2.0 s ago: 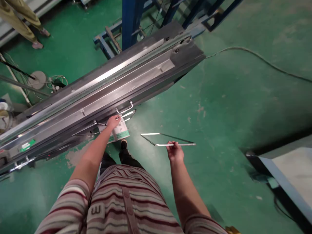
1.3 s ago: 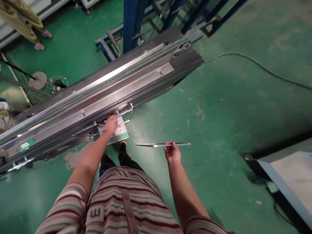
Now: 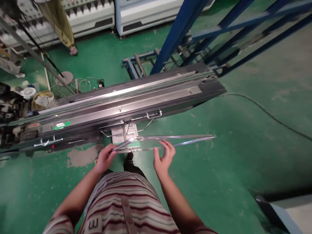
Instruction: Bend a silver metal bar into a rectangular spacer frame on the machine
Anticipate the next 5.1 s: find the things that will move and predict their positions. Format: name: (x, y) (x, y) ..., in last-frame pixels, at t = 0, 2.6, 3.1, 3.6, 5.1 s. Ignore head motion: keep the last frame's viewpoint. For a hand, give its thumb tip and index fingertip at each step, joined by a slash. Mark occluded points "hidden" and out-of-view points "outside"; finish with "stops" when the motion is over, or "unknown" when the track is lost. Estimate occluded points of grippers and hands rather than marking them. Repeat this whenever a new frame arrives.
rectangular silver metal spacer frame: (161, 142) (13, 114) hidden hidden (26, 61)
left hand: (116, 152)/(119, 148) outside outside outside (24, 109)/(16, 102)
right hand: (156, 149)/(160, 143) (39, 111)/(45, 112) unknown

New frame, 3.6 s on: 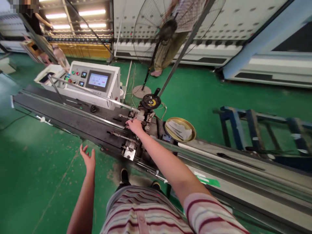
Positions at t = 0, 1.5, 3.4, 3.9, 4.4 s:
rectangular silver metal spacer frame: hidden outside (160, 31) outside outside
left hand: (94, 150)/(82, 145) (280, 167)/(273, 148) (103, 109)/(101, 100) (196, 155)/(185, 127) (240, 178)/(220, 157)

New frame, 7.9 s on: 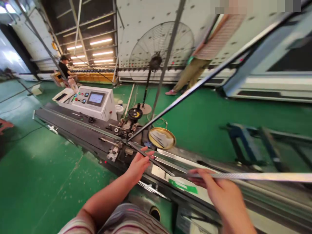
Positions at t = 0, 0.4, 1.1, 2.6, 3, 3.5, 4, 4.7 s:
rectangular silver metal spacer frame: (229, 117) outside outside (121, 128) (97, 119) (89, 104) (126, 103) (218, 129)
left hand: (149, 157)/(146, 149) (190, 167)/(179, 158) (210, 161)/(204, 152) (95, 119)/(89, 115) (86, 146)/(84, 144) (87, 134)/(84, 130) (147, 139)/(135, 127) (222, 173)/(191, 149)
right hand: (196, 168)/(190, 171) (258, 196)/(237, 191) unknown

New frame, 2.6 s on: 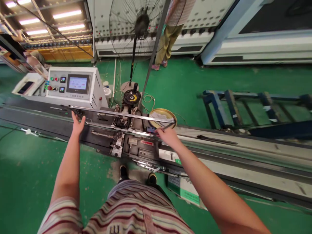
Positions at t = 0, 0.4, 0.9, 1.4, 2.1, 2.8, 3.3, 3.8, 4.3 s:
rectangular silver metal spacer frame: (121, 122) (88, 116) (69, 98) (145, 92) outside outside outside outside (259, 84)
left hand: (84, 118)/(74, 113) (82, 154)/(78, 151) (80, 142)/(73, 138) (180, 143)/(156, 127) outside/(258, 150) outside/(261, 150) (300, 169)/(257, 142) (258, 147)/(247, 127) (189, 132)/(186, 119)
right hand: (159, 129)/(155, 132) (121, 124)/(122, 127) (117, 123)/(114, 124) (225, 140)/(212, 141) outside outside unknown

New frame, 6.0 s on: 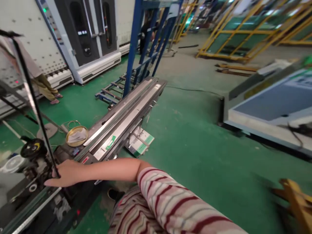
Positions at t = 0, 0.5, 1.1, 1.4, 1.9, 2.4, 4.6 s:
rectangular silver metal spacer frame: (19, 133) (177, 109) (220, 119) (190, 120) (198, 95) (197, 88) (184, 79)
rectangular silver metal spacer frame: (154, 112) (154, 112) (154, 112) (154, 112) (154, 112) (154, 112) (165, 111)
right hand: (42, 189)/(56, 181) (195, 143)/(190, 131) (261, 101)/(251, 98) (212, 102)/(208, 101) (199, 93)/(196, 96) (198, 87)/(198, 89) (185, 77)/(186, 76)

